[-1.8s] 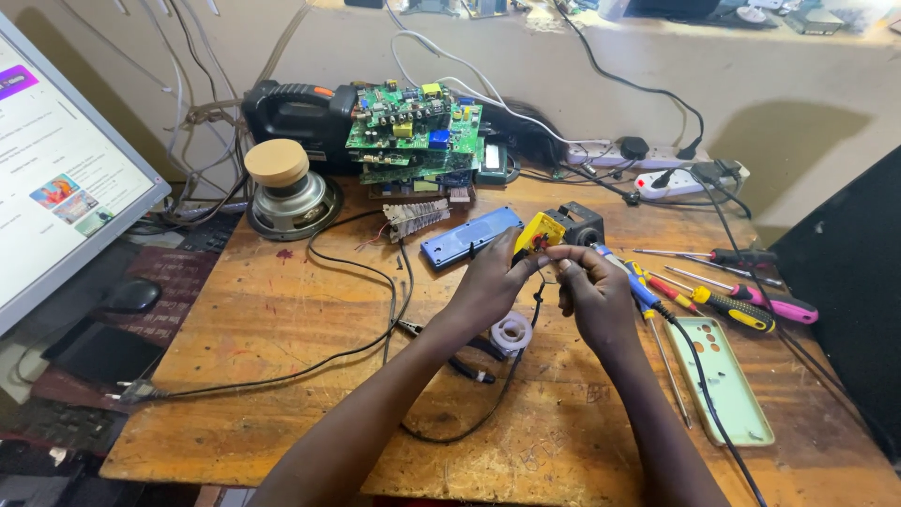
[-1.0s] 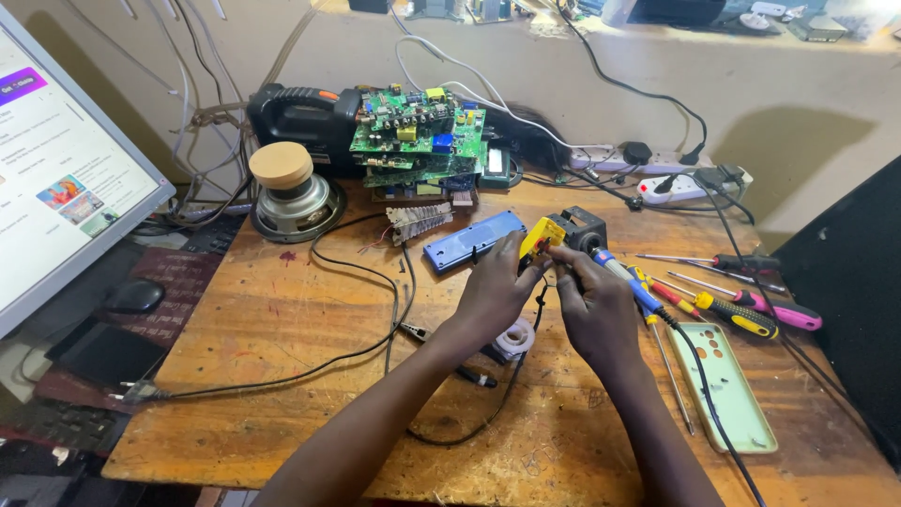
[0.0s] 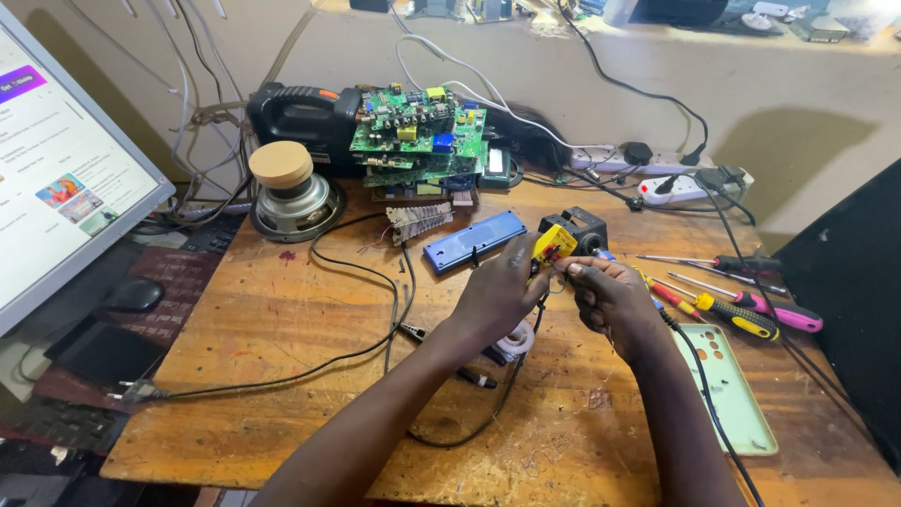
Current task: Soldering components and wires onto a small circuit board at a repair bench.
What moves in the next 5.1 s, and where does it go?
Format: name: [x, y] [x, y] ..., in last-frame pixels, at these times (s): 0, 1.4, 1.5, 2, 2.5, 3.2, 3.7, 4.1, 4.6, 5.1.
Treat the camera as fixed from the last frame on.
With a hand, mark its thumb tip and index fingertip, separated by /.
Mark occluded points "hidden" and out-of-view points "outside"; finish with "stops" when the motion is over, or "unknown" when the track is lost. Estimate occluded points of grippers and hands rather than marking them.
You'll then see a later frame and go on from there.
yellow power strip housing with cord: [549, 245] [548, 244] [548, 244] [552, 246] [544, 248] [544, 251] [519, 288] [519, 293] [533, 264] [541, 255]
left hand: [550, 270]/[541, 235] [546, 267]/[535, 229] [548, 267]/[536, 230] [555, 268]/[539, 235] [552, 272]/[542, 246] [549, 274]/[539, 246] [545, 269]/[535, 254] [553, 272]/[547, 259] stops

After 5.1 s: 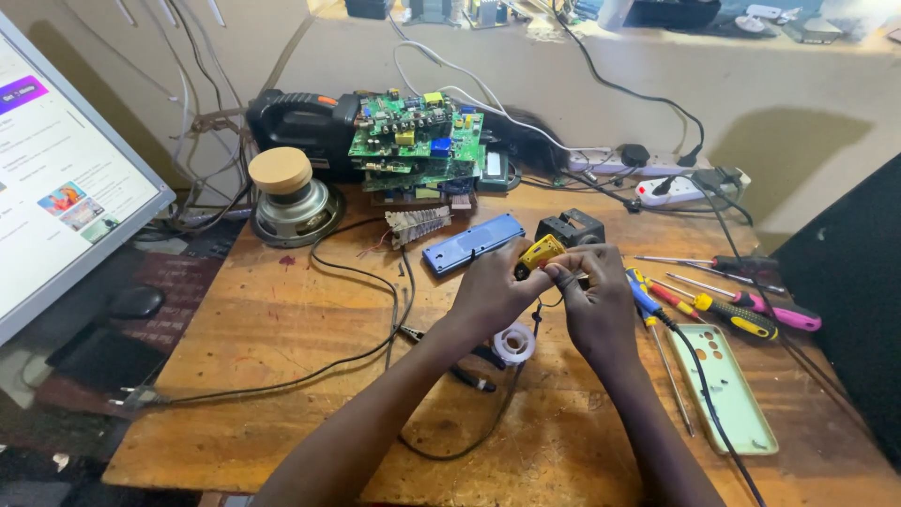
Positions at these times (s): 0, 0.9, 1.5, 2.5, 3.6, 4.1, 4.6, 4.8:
yellow power strip housing with cord: [536, 256] [538, 259] [532, 265] [539, 261] [533, 265] [515, 301] [525, 298] [534, 293]

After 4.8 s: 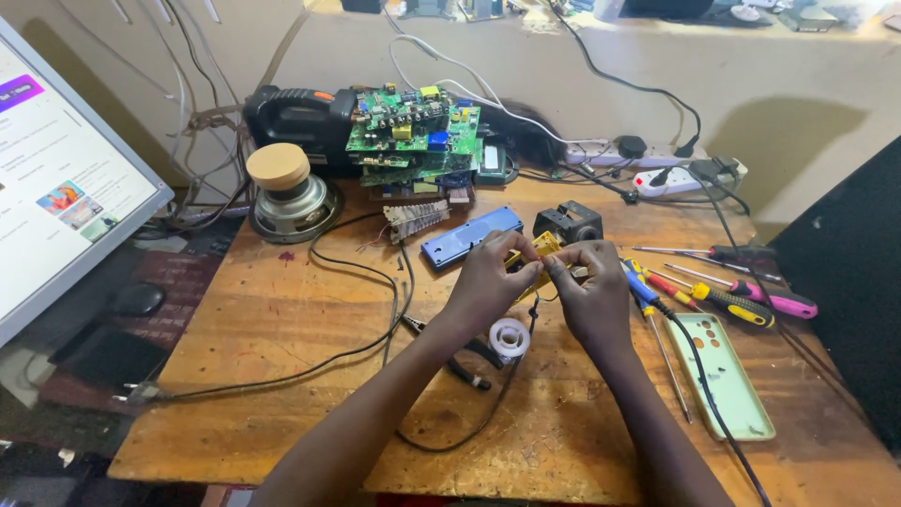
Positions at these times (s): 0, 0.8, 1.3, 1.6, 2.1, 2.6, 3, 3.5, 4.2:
yellow power strip housing with cord: [531, 284] [532, 283] [531, 285] [513, 294] [512, 297] [531, 284] [522, 295] [536, 278] [529, 280]
right hand: [549, 258]/[553, 261] [549, 267]/[551, 270] [548, 273]/[550, 271] [546, 272]/[549, 266] [549, 275]/[550, 268] [557, 269]/[558, 273] [556, 265]/[557, 273] [557, 264]/[556, 267] [654, 236]/[651, 230]

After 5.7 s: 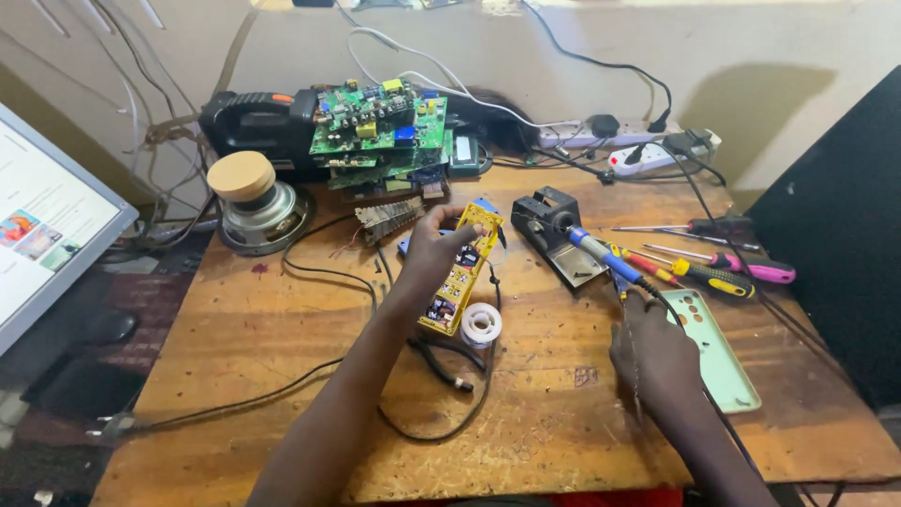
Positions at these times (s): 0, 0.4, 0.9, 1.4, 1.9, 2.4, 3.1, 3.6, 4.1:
blue and yellow screwdriver: [622, 294] [616, 293] [597, 315] [549, 304] [540, 282] [523, 296] [500, 310] stops
left hand: [488, 229]/[472, 212] [466, 234]/[458, 216] [455, 229]/[450, 215] [447, 222]/[441, 214] [438, 221]/[431, 198] [439, 220]/[442, 192] [441, 213]/[435, 195] stops
right hand: [622, 331]/[636, 301] [603, 318]/[625, 317] [583, 323]/[605, 352] [542, 326]/[548, 329] [503, 256]/[525, 264] [489, 268]/[508, 280] [474, 279]/[490, 293] stops

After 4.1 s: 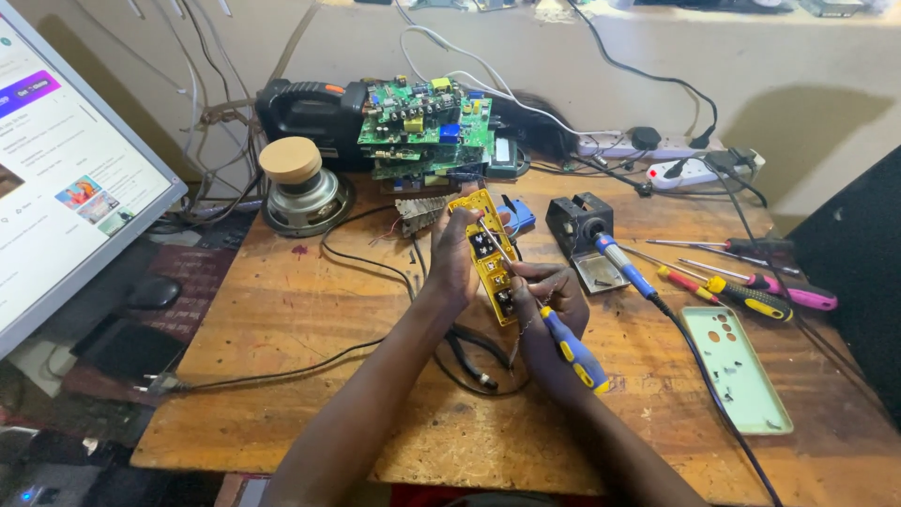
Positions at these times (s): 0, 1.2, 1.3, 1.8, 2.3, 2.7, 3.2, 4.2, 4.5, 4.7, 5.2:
yellow power strip housing with cord: [490, 258] [501, 260] [498, 260] [485, 256] [471, 256] [476, 259] [483, 262] [486, 256] stops
blue and yellow screwdriver: [546, 310] [590, 301] [591, 295] [565, 291] [523, 291] [516, 302] stops
left hand: [481, 213]/[474, 191] [487, 218]/[491, 191] [484, 220]/[490, 191] [465, 221]/[479, 187] [472, 216]/[476, 187] [473, 223]/[483, 187] [468, 210]/[490, 188] [484, 204]/[498, 187] [491, 222]/[506, 184] stops
right hand: [518, 279]/[534, 295] [554, 269]/[572, 281] [560, 263]/[577, 273] [566, 266]/[559, 257] [537, 287]/[528, 282] [550, 254]/[532, 248] [505, 233]/[502, 222] [496, 240]/[492, 233] [497, 243]/[492, 234] [500, 240]/[495, 229] [492, 242]/[502, 238]

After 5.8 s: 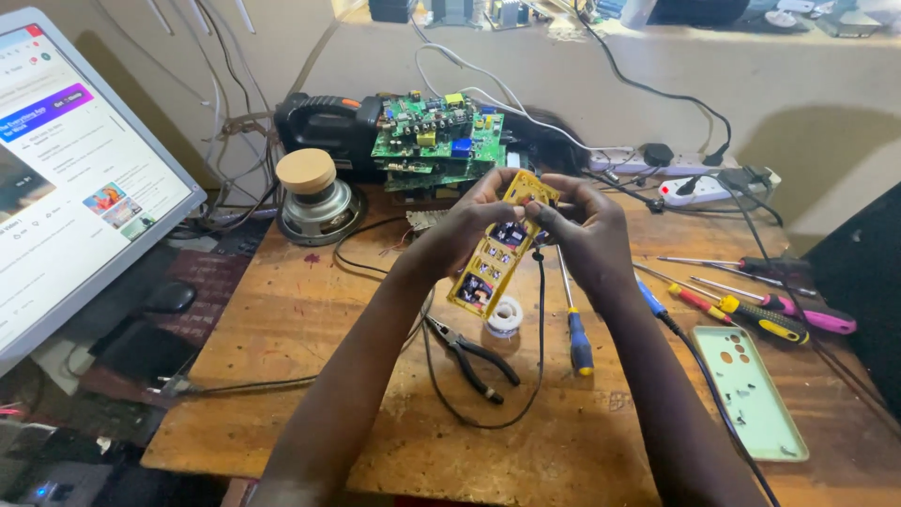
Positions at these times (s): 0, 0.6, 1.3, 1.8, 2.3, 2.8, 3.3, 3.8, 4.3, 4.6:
yellow power strip housing with cord: [501, 245] [559, 182] [622, 163] [519, 269] [515, 291] [529, 289] [525, 294] stops
white solder wire spool: [504, 315] [504, 315] [504, 315] [504, 315] [504, 315] [504, 315] [504, 315] [525, 324] [534, 298] [514, 267]
left hand: [522, 216]/[530, 179] [546, 221]/[529, 173] [460, 192]/[462, 179] [491, 267]/[507, 227] [511, 291]/[518, 284] [517, 295]/[523, 285] [521, 287]/[525, 274] [520, 347]/[525, 308] [526, 323]/[535, 288] [498, 284]/[510, 256]
right hand: [518, 210]/[538, 182] [577, 167]/[611, 157] [635, 164]/[682, 143] [552, 256]/[575, 242] [552, 307]/[565, 278] [555, 313]/[549, 298] [554, 310]/[550, 283] [542, 344]/[537, 325] [555, 314]/[564, 303] [576, 303]/[588, 303]

